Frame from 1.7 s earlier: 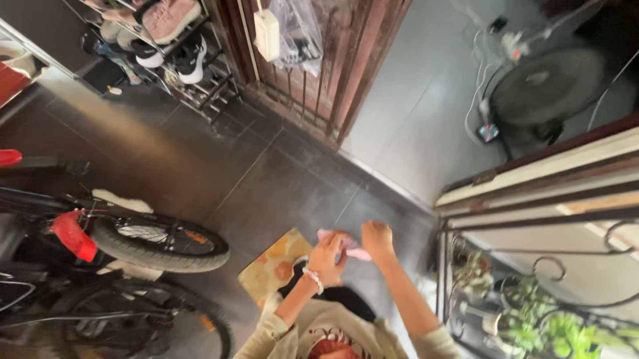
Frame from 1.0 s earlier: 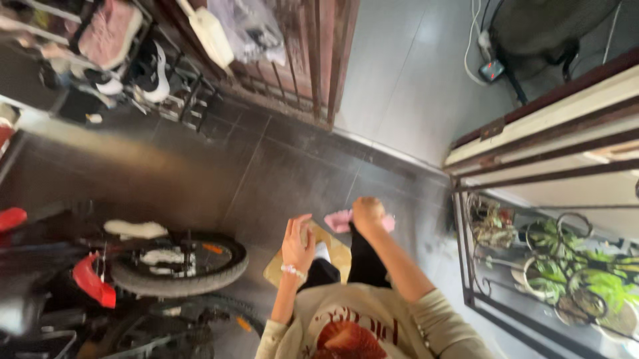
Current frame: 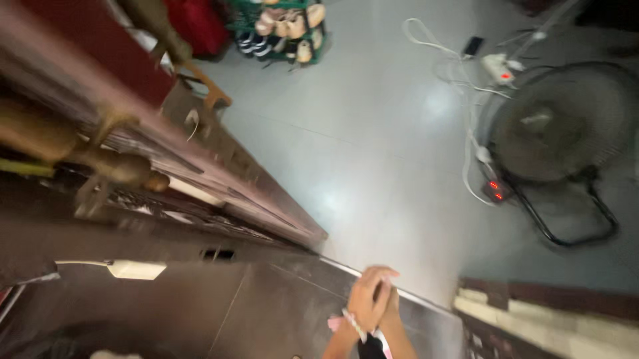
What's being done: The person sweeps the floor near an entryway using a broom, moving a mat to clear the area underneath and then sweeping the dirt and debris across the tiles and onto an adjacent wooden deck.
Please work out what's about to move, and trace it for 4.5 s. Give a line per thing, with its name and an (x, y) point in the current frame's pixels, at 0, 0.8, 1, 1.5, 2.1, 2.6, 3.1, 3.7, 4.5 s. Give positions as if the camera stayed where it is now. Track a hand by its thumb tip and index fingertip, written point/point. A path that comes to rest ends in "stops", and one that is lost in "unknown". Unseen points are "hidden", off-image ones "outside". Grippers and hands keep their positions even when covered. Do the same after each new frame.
pink broom: (359, 321) (385, 281) (389, 278) (384, 275) (353, 353) outside outside (220, 284) (310, 351)
left hand: (387, 284)/(393, 276) (393, 215)/(397, 210) (384, 208)/(389, 205) (394, 221)/(402, 218) (385, 352)/(396, 350) outside outside (237, 333)/(229, 324) outside
right hand: (364, 303)/(372, 303) (395, 241)/(404, 243) (410, 232)/(414, 228) (401, 254)/(415, 264) outside outside outside (212, 357)/(224, 332) outside

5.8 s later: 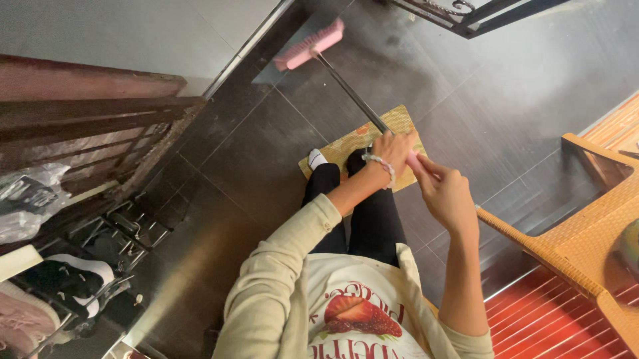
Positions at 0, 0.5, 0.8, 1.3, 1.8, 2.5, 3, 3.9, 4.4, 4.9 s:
pink broom: (349, 92) (345, 86) (424, 127) (372, 126) (274, 158) (332, 115) (247, 152) (358, 117) (319, 120) (452, 82)
left hand: (413, 152)/(407, 143) (412, 132)/(401, 130) (508, 173)/(500, 174) (474, 138)/(464, 136) (340, 147)/(338, 150) (369, 149)/(369, 143) (314, 154)/(311, 149) (375, 158)/(376, 160) (382, 136)/(378, 140) (444, 137)/(444, 136)
right hand: (414, 165)/(420, 157) (403, 144)/(409, 141) (504, 192)/(509, 187) (496, 168)/(482, 152) (351, 165)/(344, 165) (367, 180)/(368, 167) (314, 168)/(307, 164) (368, 203)/(370, 182) (393, 162)/(380, 146) (414, 169)/(421, 156)

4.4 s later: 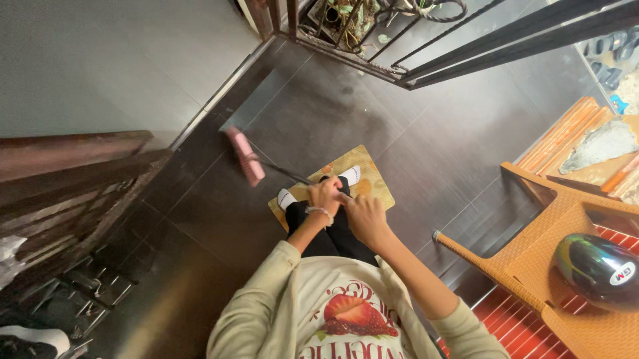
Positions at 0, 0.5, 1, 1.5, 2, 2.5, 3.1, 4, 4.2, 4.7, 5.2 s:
pink broom: (282, 172) (398, 133) (311, 174) (273, 161) (350, 119) (315, 107) (309, 144) (306, 155) (318, 156) (374, 191) (350, 181)
left hand: (342, 182)/(338, 186) (397, 180)/(397, 180) (371, 200)/(367, 201) (327, 177)/(324, 173) (394, 181)/(393, 170) (346, 168)/(350, 159) (338, 214)/(342, 206) (330, 204)/(329, 198) (336, 204)/(337, 200) (360, 218)/(365, 215) (350, 217)/(353, 215)
right hand: (351, 207)/(338, 193) (375, 211)/(379, 199) (380, 219)/(369, 206) (334, 191)/(329, 183) (419, 191)/(415, 182) (363, 190)/(362, 172) (350, 228)/(346, 214) (337, 221)/(334, 204) (345, 212)/(339, 210) (337, 221)/(340, 221) (337, 230)/(341, 226)

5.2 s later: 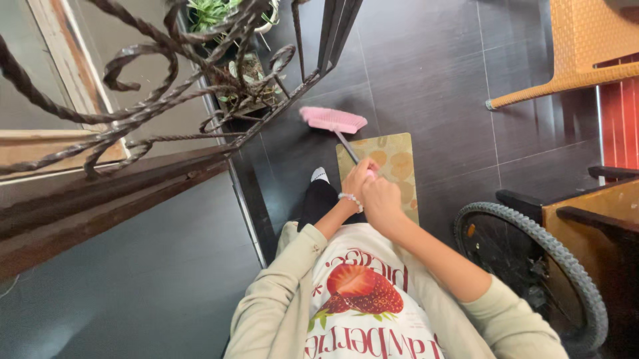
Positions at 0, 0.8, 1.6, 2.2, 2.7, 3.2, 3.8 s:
pink broom: (346, 146) (374, 132) (428, 97) (412, 105) (424, 98) (391, 140) (351, 220)
left hand: (375, 175)/(376, 170) (405, 153)/(406, 154) (401, 174)/(394, 170) (378, 189)/(375, 187) (358, 186)/(355, 183) (362, 245)/(358, 243) (338, 287)/(334, 285)
right hand: (374, 195)/(374, 189) (402, 170)/(402, 170) (457, 124)/(457, 124) (445, 124)/(448, 119) (467, 119)/(469, 118) (424, 124)/(421, 128) (391, 202)/(385, 197)

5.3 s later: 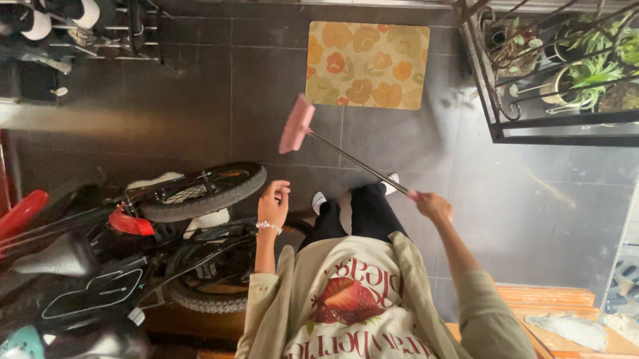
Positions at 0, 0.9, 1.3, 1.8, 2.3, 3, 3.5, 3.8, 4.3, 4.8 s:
pink broom: (353, 161) (466, 211) (401, 187) (365, 133) (404, 181) (451, 229) (397, 213) (388, 209) (384, 202) (386, 181)
left hand: (285, 192)/(287, 185) (365, 157)/(368, 152) (352, 168)/(354, 164) (313, 176)/(317, 170) (306, 186)/(308, 180) (258, 212)/(261, 207) (217, 202)/(220, 197) (192, 195)/(194, 189) (196, 180)/(199, 175) (198, 143)/(202, 139)
right hand: (407, 191)/(415, 192) (505, 300)/(507, 299) (445, 241)/(450, 243) (402, 177)/(413, 183) (426, 248)/(425, 265) (470, 295)/(477, 307) (428, 258)/(451, 272) (417, 245)/(440, 259) (410, 240)/(432, 257) (415, 219)/(435, 241)

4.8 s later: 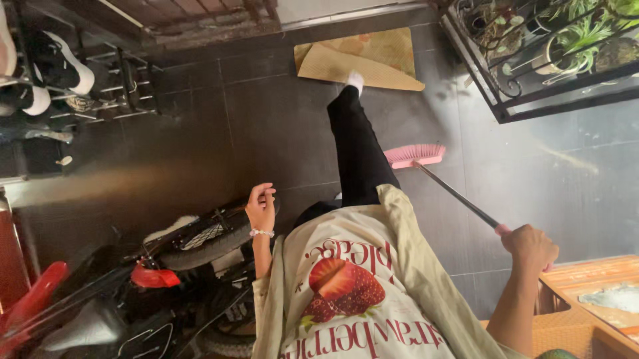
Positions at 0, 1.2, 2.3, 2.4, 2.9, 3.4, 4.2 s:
pink broom: (451, 190) (389, 96) (352, 75) (351, 74) (360, 93) (365, 174) (388, 166)
left hand: (268, 189)/(270, 184) (219, 112)/(221, 108) (230, 99)/(217, 80) (225, 102)/(212, 84) (205, 106)/(196, 89) (207, 98)/(202, 82) (210, 121)/(207, 109)
right hand: (494, 222)/(519, 240) (418, 136)/(430, 161) (379, 90)/(373, 93) (380, 90)/(373, 93) (382, 123)/(397, 134) (388, 194)/(415, 216) (444, 186)/(442, 177)

